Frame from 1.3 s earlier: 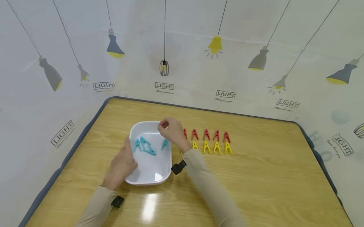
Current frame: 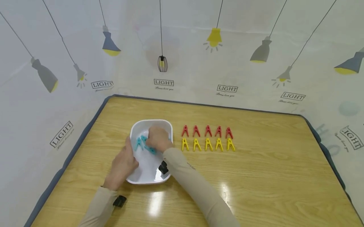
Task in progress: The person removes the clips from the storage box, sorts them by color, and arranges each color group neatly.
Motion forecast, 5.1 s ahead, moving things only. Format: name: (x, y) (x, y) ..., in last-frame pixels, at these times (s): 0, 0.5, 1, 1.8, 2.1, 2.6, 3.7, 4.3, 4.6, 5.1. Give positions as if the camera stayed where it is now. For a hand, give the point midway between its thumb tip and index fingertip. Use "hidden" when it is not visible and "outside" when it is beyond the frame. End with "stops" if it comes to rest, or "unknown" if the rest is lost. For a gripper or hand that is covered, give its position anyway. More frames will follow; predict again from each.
teal plastic clip: (145, 141) (143, 132) (141, 121) (155, 125) (162, 129) (177, 135) (187, 154) (187, 158) stops
right hand: (152, 140) (151, 133) (149, 123) (163, 128) (169, 132) (182, 137) (191, 155) (191, 158) (190, 159) (190, 147)

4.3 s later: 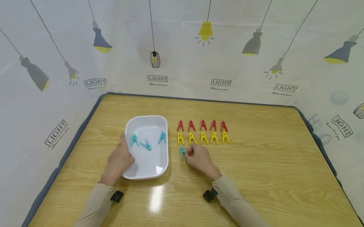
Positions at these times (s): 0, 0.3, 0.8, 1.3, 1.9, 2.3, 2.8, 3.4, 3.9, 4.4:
right hand: (187, 153) (185, 154) (185, 142) (180, 124) (172, 120) (164, 120) (154, 124) (145, 127) (141, 131) (140, 138)

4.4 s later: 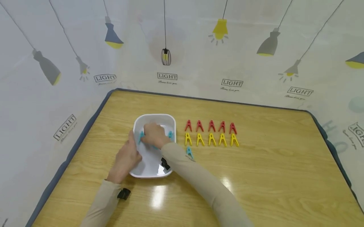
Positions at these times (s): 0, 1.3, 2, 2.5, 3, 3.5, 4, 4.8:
teal plastic clip: (141, 136) (141, 119) (143, 117) (152, 116) (159, 118) (172, 124) (184, 135) (196, 150)
right hand: (147, 136) (146, 121) (148, 119) (157, 118) (164, 119) (175, 126) (188, 136) (199, 149)

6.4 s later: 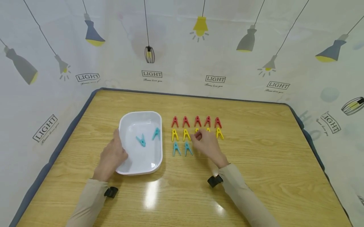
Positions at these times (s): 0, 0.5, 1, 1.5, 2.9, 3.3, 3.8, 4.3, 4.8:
teal plastic clip: (142, 141) (142, 141) (142, 141) (142, 141) (142, 141) (142, 141) (143, 143) (133, 140) (132, 138)
right hand: (192, 136) (186, 130) (176, 131) (164, 129) (137, 126) (138, 133) (138, 137) stops

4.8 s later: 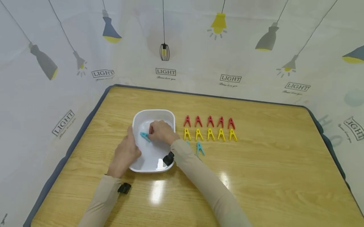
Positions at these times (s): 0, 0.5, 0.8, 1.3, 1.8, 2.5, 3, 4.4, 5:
teal plastic clip: (145, 136) (145, 135) (146, 135) (145, 134) (143, 127) (141, 121) (144, 117) (180, 121) (201, 124)
right hand: (152, 134) (152, 134) (153, 135) (152, 133) (150, 128) (149, 122) (152, 118) (185, 124) (204, 127)

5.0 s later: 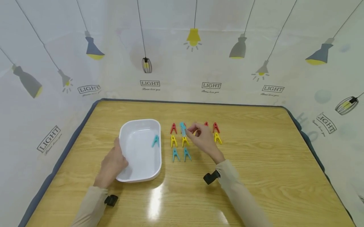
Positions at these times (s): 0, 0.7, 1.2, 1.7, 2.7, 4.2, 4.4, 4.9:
teal plastic clip: (184, 129) (197, 144) (198, 150) stops
right hand: (187, 132) (200, 146) (202, 152) (200, 152) (207, 137) (172, 123) (164, 125) (150, 131)

